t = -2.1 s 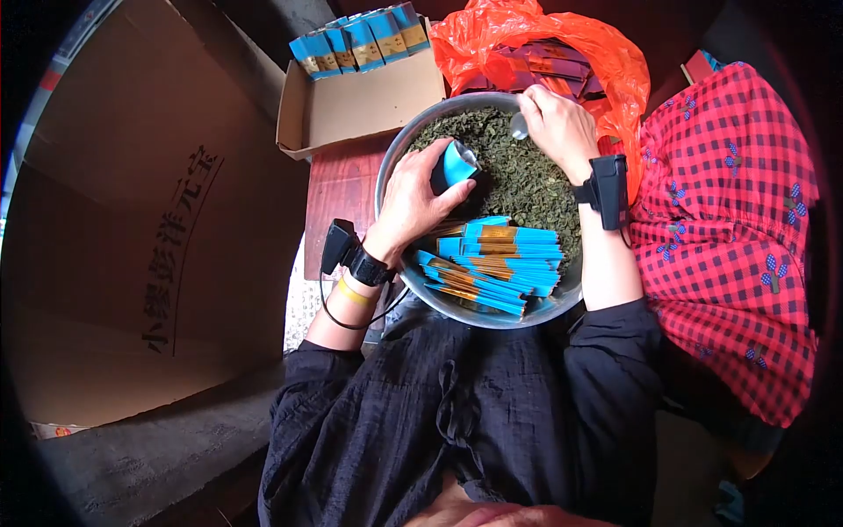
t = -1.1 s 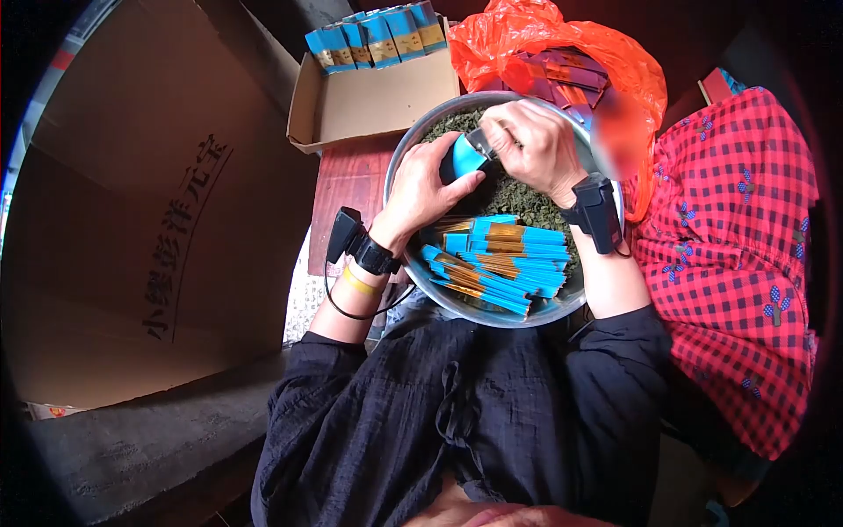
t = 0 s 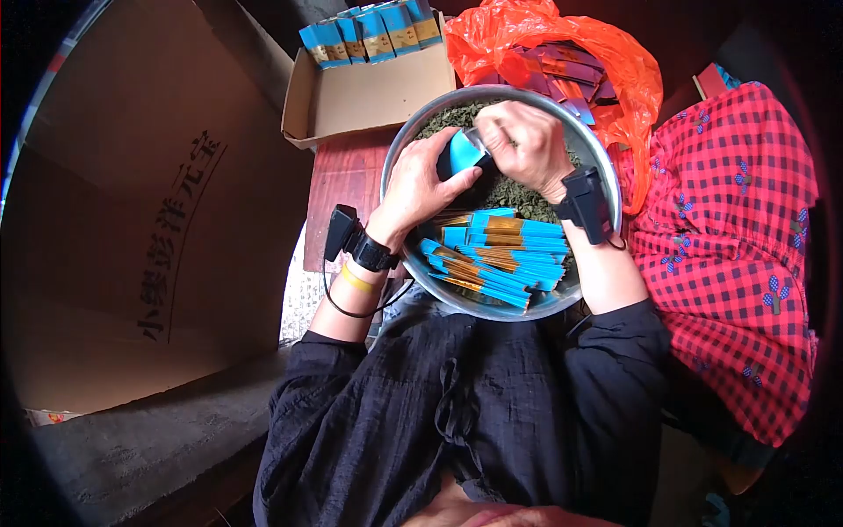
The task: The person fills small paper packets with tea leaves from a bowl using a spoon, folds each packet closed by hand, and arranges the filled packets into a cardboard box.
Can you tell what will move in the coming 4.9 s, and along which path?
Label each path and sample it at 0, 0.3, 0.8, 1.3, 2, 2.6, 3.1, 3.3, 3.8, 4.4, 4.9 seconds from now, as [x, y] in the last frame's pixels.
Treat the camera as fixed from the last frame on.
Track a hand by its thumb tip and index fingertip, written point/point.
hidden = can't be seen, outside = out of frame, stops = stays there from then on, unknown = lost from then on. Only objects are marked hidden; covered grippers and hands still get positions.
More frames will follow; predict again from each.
clear plastic spoon: [476, 140] [508, 129] [497, 125] [511, 126] hidden hidden hidden [542, 139] stops
blue and gold paper packet: [462, 153] [463, 155] [463, 154] [463, 154] [463, 145] [466, 151] [459, 128] [393, 50] [414, 30] hidden hidden
left hand: [475, 175]/[456, 132] [475, 175]/[455, 130] [476, 176]/[454, 128] [477, 177]/[457, 131] [453, 147]/[451, 133] [444, 142]/[445, 140] [439, 126]/[437, 124] [378, 42]/[374, 44] [407, 29]/[405, 34] [414, 61]/[413, 66] [463, 177]/[462, 177]
right hand: [484, 117]/[486, 117] [514, 98]/[523, 108] [516, 88]/[510, 98] [524, 98]/[529, 100] [481, 142]/[478, 126] [480, 136]/[483, 126] [498, 110]/[505, 109] [499, 115]/[503, 111] [489, 134]/[491, 129] [489, 157]/[488, 161] [485, 216]/[489, 205]

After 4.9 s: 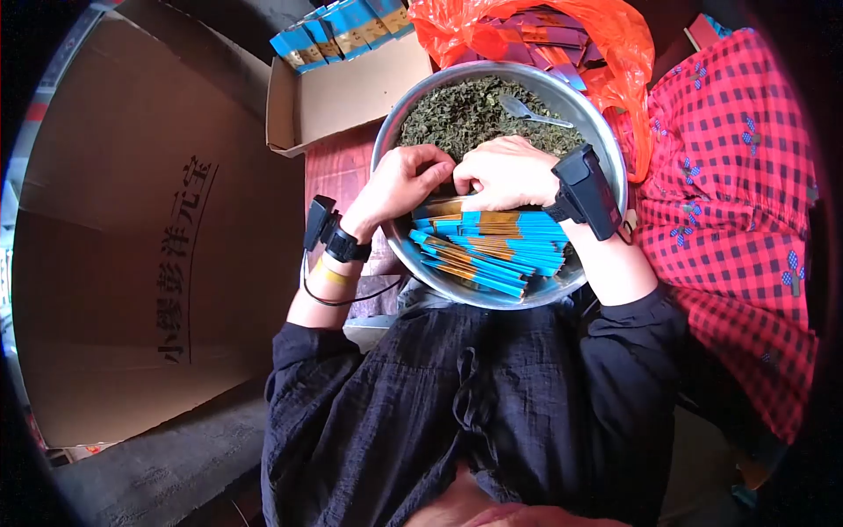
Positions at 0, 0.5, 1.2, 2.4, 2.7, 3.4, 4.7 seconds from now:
blue and gold paper packet: [445, 207] [471, 173] [450, 150] [449, 152] [458, 159] [458, 145] [457, 170]
left hand: [448, 167]/[448, 167] [451, 167]/[449, 177] [413, 151]/[423, 160] [410, 155]/[421, 166] [423, 158]/[430, 170] [445, 170]/[432, 128] [472, 200]/[452, 142]
right hand: [474, 206]/[479, 193] [470, 149]/[469, 140] [471, 90]/[460, 118] [481, 110]/[463, 116] [490, 123]/[478, 121] [471, 142]/[464, 133] [468, 170]/[467, 159]

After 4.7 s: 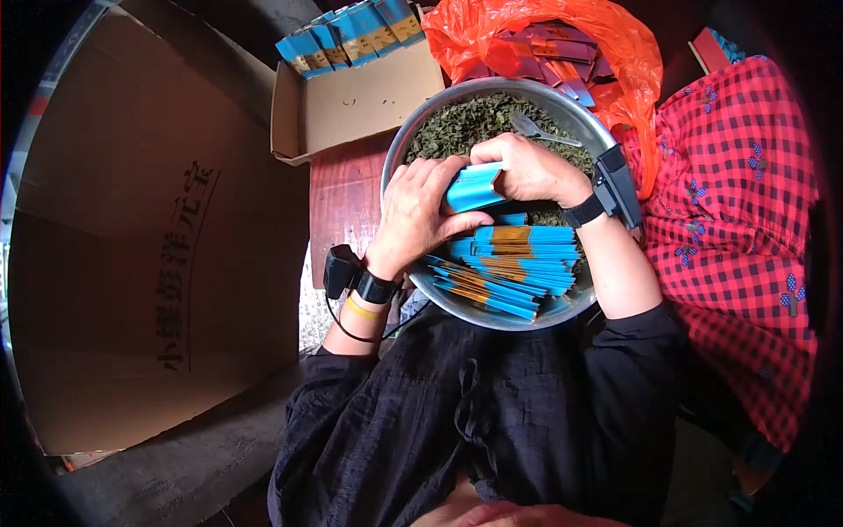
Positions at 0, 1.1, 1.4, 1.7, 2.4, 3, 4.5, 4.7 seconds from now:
clear plastic spoon: [537, 130] [524, 115] [514, 124] [513, 127] [508, 121] [495, 140] [508, 130] [501, 138]
blue and gold paper packet: [470, 188] [455, 167] [453, 169] [449, 158] [450, 162] [457, 156] stops
left hand: [485, 219]/[467, 160] [477, 195]/[442, 152] [472, 195]/[442, 151] [445, 183]/[438, 141] [446, 187]/[437, 142] [470, 176]/[447, 141] [472, 177]/[440, 136] [471, 177]/[439, 137]
right hand: [481, 188]/[480, 176] [545, 135]/[551, 136] [536, 137]/[539, 135] [534, 139]/[536, 138] [530, 132]/[526, 118] [515, 137]/[516, 138] [509, 99]/[521, 109] [502, 104]/[507, 123]

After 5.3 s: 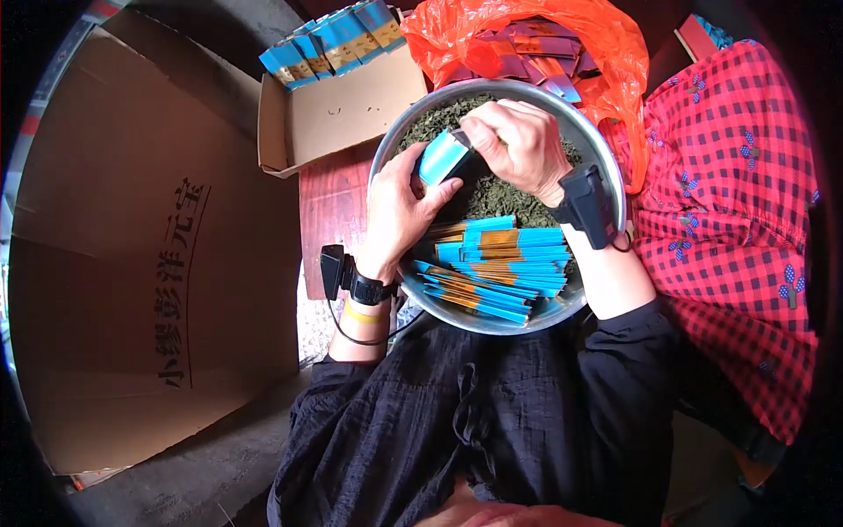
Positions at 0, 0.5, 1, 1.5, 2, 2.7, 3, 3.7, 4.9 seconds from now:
clear plastic spoon: [462, 137] [504, 137] [504, 116] [459, 134] [485, 148] [465, 139] [449, 132] hidden [508, 117]
blue and gold paper packet: [443, 158] [441, 159] [441, 159] [441, 159] [440, 159] [439, 165] [435, 167] [429, 166] [421, 178]
left hand: [460, 186]/[423, 147] [458, 185]/[423, 147] [460, 186]/[424, 147] [463, 187]/[427, 151] [461, 186]/[423, 146] [461, 188]/[426, 145] [457, 188]/[421, 142] [457, 187]/[418, 146] [396, 164]/[395, 156]
right hand: [469, 121]/[474, 120] [499, 102]/[513, 111] [512, 78]/[512, 100] [470, 122]/[477, 117] [481, 116]/[494, 128] [455, 134]/[464, 133] [469, 132]/[480, 128] [453, 170]/[460, 154] [441, 174]/[444, 134]

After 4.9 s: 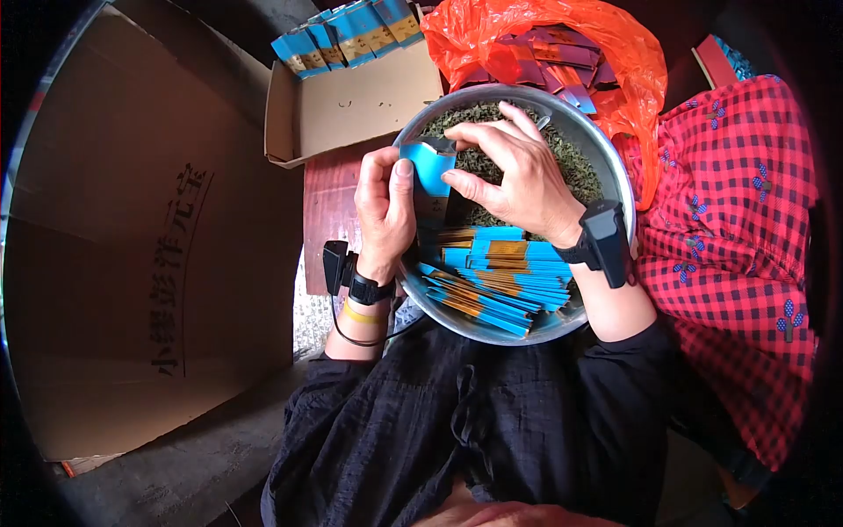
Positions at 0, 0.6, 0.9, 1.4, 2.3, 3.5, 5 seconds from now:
blue and gold paper packet: [429, 180] [432, 183] [436, 187] [431, 184] [436, 145] [441, 180] [443, 187]
left hand: [404, 164]/[404, 156] [424, 172]/[409, 148] [428, 175]/[412, 150] [431, 173]/[416, 152] [425, 165]/[430, 161] [452, 178]/[449, 171] [444, 180]/[444, 168]
right hand: [451, 178]/[457, 136] [460, 176]/[467, 170] [454, 167]/[465, 160] [454, 196]/[461, 185] [454, 180]/[474, 174] [457, 167]/[465, 167] [462, 156]/[464, 153]

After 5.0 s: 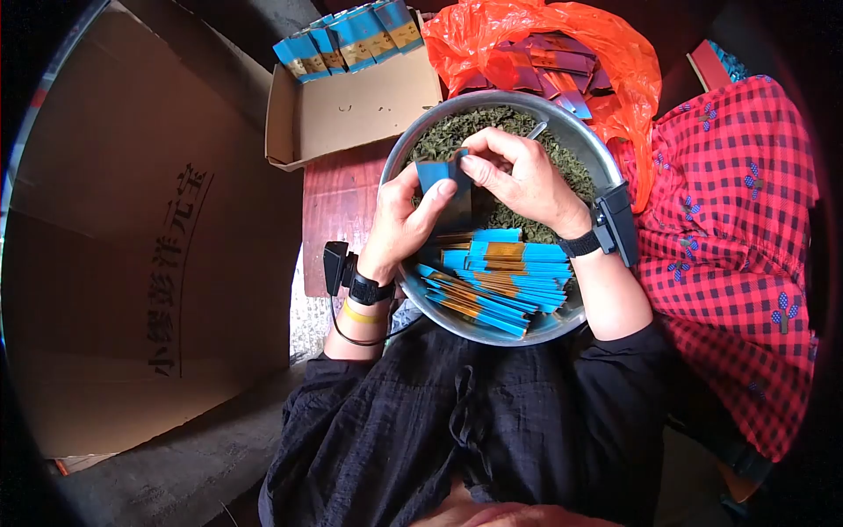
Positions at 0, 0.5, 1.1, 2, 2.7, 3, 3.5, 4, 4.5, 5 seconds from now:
blue and gold paper packet: [447, 191] [448, 224] [452, 191] [369, 55] [371, 38] [371, 38] hidden hidden hidden hidden
blue and gold paper packet: hidden hidden hidden hidden hidden hidden [477, 239] [486, 249] [477, 212] [466, 204]
left hand: [448, 184]/[447, 172] [438, 195]/[471, 200] [438, 184]/[446, 184] [356, 53]/[360, 59] [356, 42]/[341, 42] [375, 99]/[379, 95] [450, 239]/[455, 231] [475, 248]/[471, 253] [456, 206]/[451, 208] [440, 195]/[441, 203]
right hand: [466, 162]/[468, 159] [464, 174]/[454, 167] [470, 142]/[459, 148] [454, 181]/[447, 171] [453, 186]/[446, 178] [471, 189]/[471, 186] [475, 201]/[475, 196] [474, 199]/[475, 193] [477, 176]/[479, 178] [483, 176]/[480, 182]

